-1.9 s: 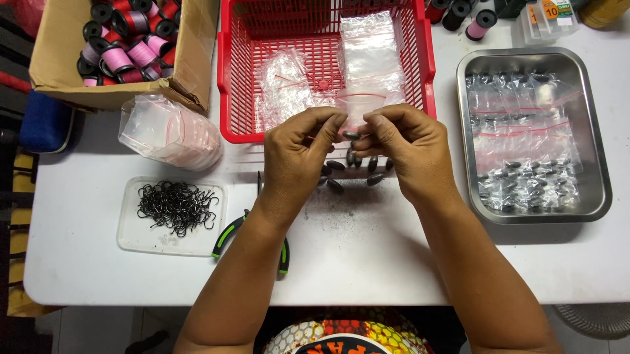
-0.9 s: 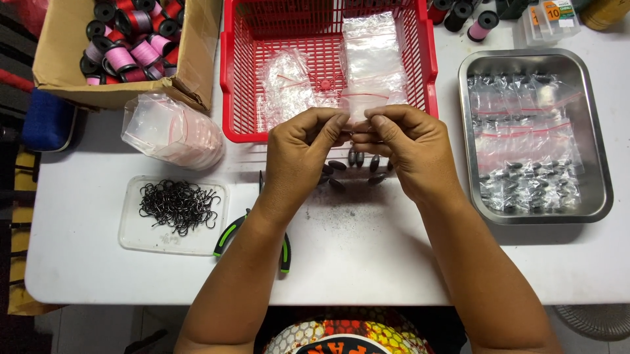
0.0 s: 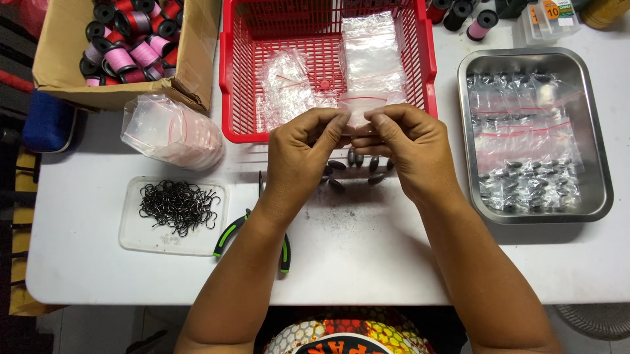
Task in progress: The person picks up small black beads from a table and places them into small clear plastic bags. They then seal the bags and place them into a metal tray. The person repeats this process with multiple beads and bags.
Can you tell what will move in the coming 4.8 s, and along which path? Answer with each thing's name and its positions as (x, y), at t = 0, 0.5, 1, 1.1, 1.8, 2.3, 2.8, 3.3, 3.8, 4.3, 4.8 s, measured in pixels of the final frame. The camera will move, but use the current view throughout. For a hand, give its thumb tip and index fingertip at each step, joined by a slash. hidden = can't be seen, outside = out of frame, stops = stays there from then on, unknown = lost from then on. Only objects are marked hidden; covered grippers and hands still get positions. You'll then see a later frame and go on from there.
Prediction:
small clear zip bag with a black bead: (360, 116) (360, 115) (360, 114) (357, 113) (358, 122) (361, 121) (360, 123) (360, 127) (361, 130) (360, 128) (364, 134)
left hand: (349, 116)/(355, 115) (344, 112)/(352, 112) (344, 116)/(350, 112) (357, 129)/(353, 112) (348, 118)/(356, 117) (347, 115)/(354, 116) (354, 130)/(355, 123) (352, 121)/(360, 120) (344, 116)/(352, 114) (355, 127)/(358, 113) (367, 135)/(370, 127)
right hand: (374, 116)/(366, 115) (372, 113)/(366, 112) (371, 115)/(364, 114) (367, 123)/(367, 114) (368, 121)/(360, 120) (370, 116)/(362, 114) (359, 131)/(358, 122) (372, 123)/(366, 121) (376, 119)/(366, 118) (373, 124)/(368, 116) (366, 133)/(364, 126)

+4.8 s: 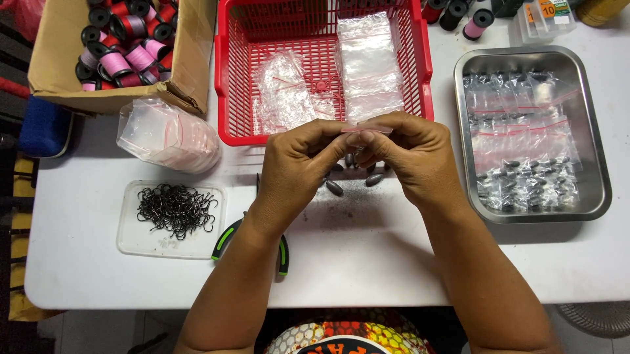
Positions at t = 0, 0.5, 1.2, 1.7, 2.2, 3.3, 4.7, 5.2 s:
small clear zip bag with a black bead: (360, 136) (359, 136) (361, 135) (362, 137) (362, 137) (344, 125) (362, 139) (363, 140)
left hand: (363, 137)/(365, 129) (360, 138)/(365, 130) (355, 133)/(360, 126) (357, 133)/(362, 126) (353, 133)/(358, 126) (342, 125)/(339, 114) (361, 134)/(361, 126) (358, 135)/(360, 129)
right hand: (362, 134)/(361, 127) (362, 132)/(361, 128) (368, 129)/(367, 122) (365, 132)/(365, 128) (371, 133)/(370, 123) (351, 146)/(348, 114) (357, 137)/(354, 132) (362, 136)/(357, 128)

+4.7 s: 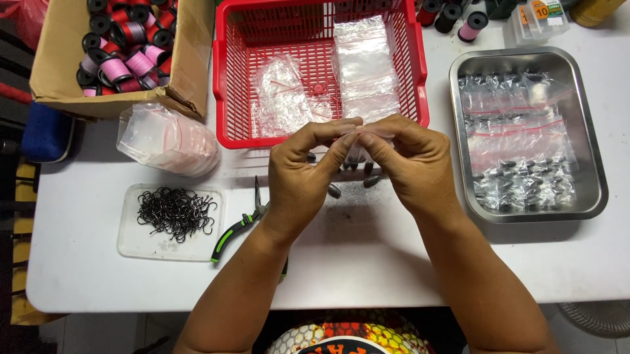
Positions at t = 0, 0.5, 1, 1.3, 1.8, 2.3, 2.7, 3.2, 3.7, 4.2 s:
left hand: (356, 135)/(356, 128) (353, 137)/(355, 131) (347, 134)/(349, 129) (357, 140)/(354, 127) (356, 137)/(356, 138) (353, 136)/(352, 138) (350, 132)/(351, 139) (353, 134)/(354, 140) (354, 139)/(347, 134) (343, 128)/(356, 127)
right hand: (353, 138)/(350, 134) (357, 137)/(352, 130) (370, 136)/(357, 129) (370, 132)/(358, 130) (361, 138)/(360, 132) (365, 134)/(361, 132) (357, 139)/(358, 131) (362, 137)/(358, 130) (370, 129)/(350, 128) (380, 126)/(360, 122)

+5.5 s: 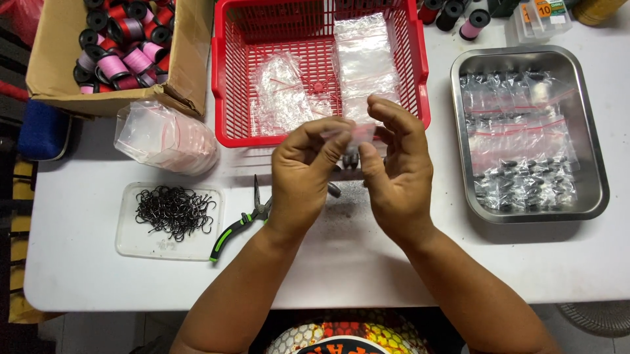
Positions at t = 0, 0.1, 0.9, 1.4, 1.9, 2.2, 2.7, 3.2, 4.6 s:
small clear zip bag with a black bead: (352, 140) (357, 146) (361, 141) (360, 145) (359, 145) (351, 147) (354, 140) (363, 136) (382, 172)
left hand: (343, 132)/(342, 125) (353, 138)/(352, 133) (352, 133)/(354, 128) (344, 132)/(348, 132) (340, 129)/(345, 130) (356, 138)/(345, 133) (358, 137)/(355, 126) (367, 145)/(360, 106) (384, 178)/(385, 164)
right hand: (363, 144)/(377, 105) (361, 142)/(366, 123) (369, 133)/(370, 129) (379, 129)/(364, 131) (377, 127)/(358, 128) (367, 133)/(349, 131) (370, 127)/(350, 123) (390, 126)/(370, 122) (403, 183)/(387, 175)

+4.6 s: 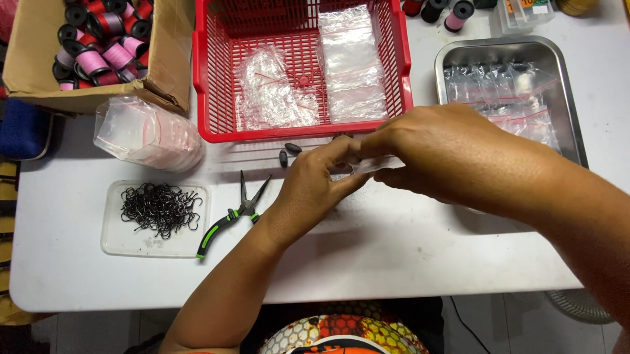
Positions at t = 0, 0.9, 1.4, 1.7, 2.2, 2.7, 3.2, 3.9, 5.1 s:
small clear zip bag with a black bead: (368, 165) (538, 68) (518, 76) (505, 65) (490, 64) (478, 69) (467, 67) hidden hidden
left hand: (370, 172)/(371, 158) (374, 173)/(373, 152) (362, 197)/(361, 184) (370, 196)/(371, 188) (367, 191)/(368, 186) (367, 193)/(368, 187) stops
right hand: (389, 176)/(374, 168) (547, 64)/(539, 62) (532, 76)/(520, 81) (510, 66)/(517, 76) (494, 61)/(493, 65) (485, 67)/(482, 70) (481, 64)/(477, 72) (450, 99)/(449, 85) (450, 107)/(448, 85)

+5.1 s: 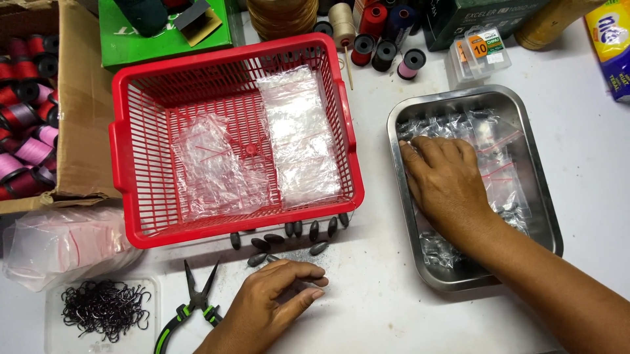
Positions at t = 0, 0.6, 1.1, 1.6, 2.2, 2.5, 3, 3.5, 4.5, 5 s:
left hand: (320, 293)/(322, 275) (312, 307)/(314, 286) (316, 312)/(315, 289) (319, 304)/(318, 282) (287, 304)/(292, 305) (260, 283)/(259, 257) (230, 271)/(241, 252) (178, 273)/(181, 249) (246, 249)/(246, 244) (262, 278)/(265, 268)
right hand: (407, 166)/(403, 143) (422, 179)/(406, 139) (410, 172)/(405, 142) (410, 172)/(403, 140) (470, 233)/(490, 181) (395, 279)/(411, 222) outside/(312, 323) outside (335, 317)/(327, 306) (349, 322)/(339, 305)

